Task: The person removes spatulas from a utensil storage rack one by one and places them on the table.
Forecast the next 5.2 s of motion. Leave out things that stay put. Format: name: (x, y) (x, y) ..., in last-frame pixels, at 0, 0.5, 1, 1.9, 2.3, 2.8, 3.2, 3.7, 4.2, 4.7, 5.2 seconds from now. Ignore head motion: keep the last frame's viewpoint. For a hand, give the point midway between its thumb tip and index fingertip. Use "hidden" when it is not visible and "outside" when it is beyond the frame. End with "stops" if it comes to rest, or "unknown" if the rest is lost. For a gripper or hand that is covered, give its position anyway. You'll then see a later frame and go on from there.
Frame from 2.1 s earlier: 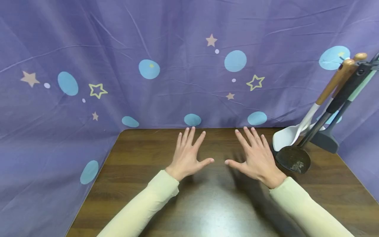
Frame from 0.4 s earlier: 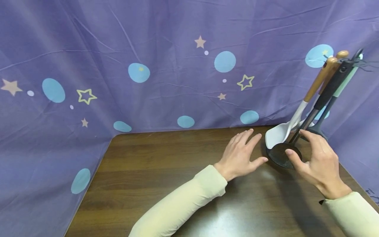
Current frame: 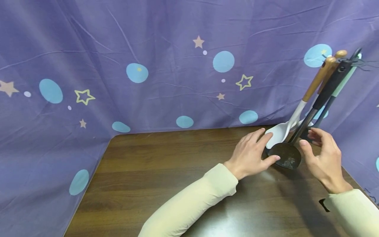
black-handled metal spatula: (311, 115) (311, 115) (311, 115) (311, 115) (310, 114) (309, 115) (308, 116) (307, 117) (305, 117) (303, 118) (301, 118)
gray rack with hanging utensils: (314, 118) (314, 118) (314, 118) (315, 117) (314, 117) (313, 117) (312, 118) (311, 119) (309, 119) (308, 119) (306, 120)
left hand: (271, 146) (282, 145) (291, 139) (293, 140) (293, 139) (292, 137) (290, 136) (290, 136) (288, 137) (286, 139) (284, 140)
right hand: (303, 134) (309, 128) (311, 124) (295, 132) (293, 134) (293, 134) (292, 135) (291, 135) (289, 136) (288, 136) (286, 137)

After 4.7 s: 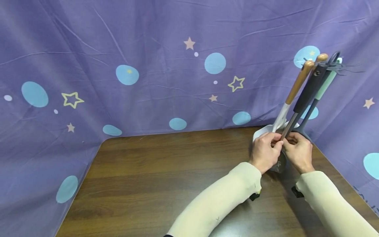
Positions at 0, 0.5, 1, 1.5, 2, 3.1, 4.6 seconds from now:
black-handled metal spatula: (294, 118) (292, 119) (289, 121) (286, 121) (283, 123) (276, 125) (265, 126)
gray rack with hanging utensils: (298, 119) (296, 120) (294, 120) (291, 121) (288, 121) (282, 122) (272, 122)
left hand: (278, 139) (276, 140) (273, 142) (270, 144) (267, 145) (261, 147) (251, 149)
right hand: (280, 137) (278, 138) (276, 138) (273, 140) (270, 141) (265, 143) (256, 144)

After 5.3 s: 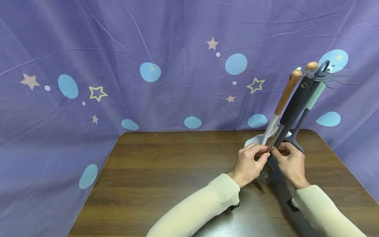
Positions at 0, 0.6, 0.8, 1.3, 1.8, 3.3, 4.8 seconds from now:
black-handled metal spatula: (280, 130) (276, 130) (275, 130) (273, 131) (270, 131) (264, 131) (262, 131)
gray rack with hanging utensils: (288, 126) (285, 126) (284, 126) (282, 127) (280, 126) (273, 127) (271, 126)
left hand: (264, 151) (261, 151) (260, 152) (258, 152) (256, 152) (250, 153) (248, 153)
right hand: (270, 147) (267, 147) (266, 147) (264, 148) (263, 148) (257, 148) (254, 147)

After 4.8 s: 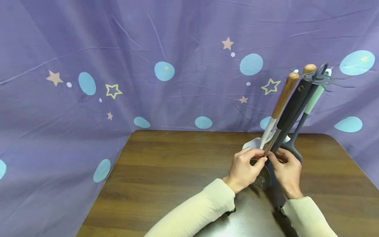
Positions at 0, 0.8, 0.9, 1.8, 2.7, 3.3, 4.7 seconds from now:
black-handled metal spatula: (277, 134) (279, 134) (279, 134) (279, 134) (279, 134) (279, 134) (265, 140)
left hand: (261, 155) (265, 158) (265, 158) (265, 158) (264, 158) (265, 156) (256, 162)

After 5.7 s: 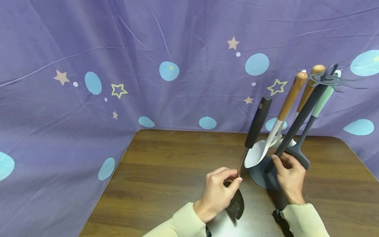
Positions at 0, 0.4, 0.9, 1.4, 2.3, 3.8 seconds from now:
black-handled metal spatula: (246, 153) (232, 154) (214, 152) (198, 149) (174, 145) (150, 149)
left hand: (237, 177) (224, 178) (208, 175) (191, 172) (167, 169) (143, 166)

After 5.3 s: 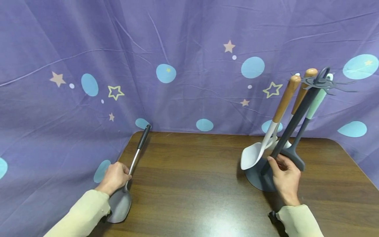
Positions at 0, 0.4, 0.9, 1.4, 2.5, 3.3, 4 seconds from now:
black-handled metal spatula: (134, 163) (132, 166) (130, 169) (130, 170) (130, 169) (132, 165) (132, 165)
left hand: (125, 178) (122, 180) (120, 182) (118, 182) (121, 179) (146, 177) (163, 178)

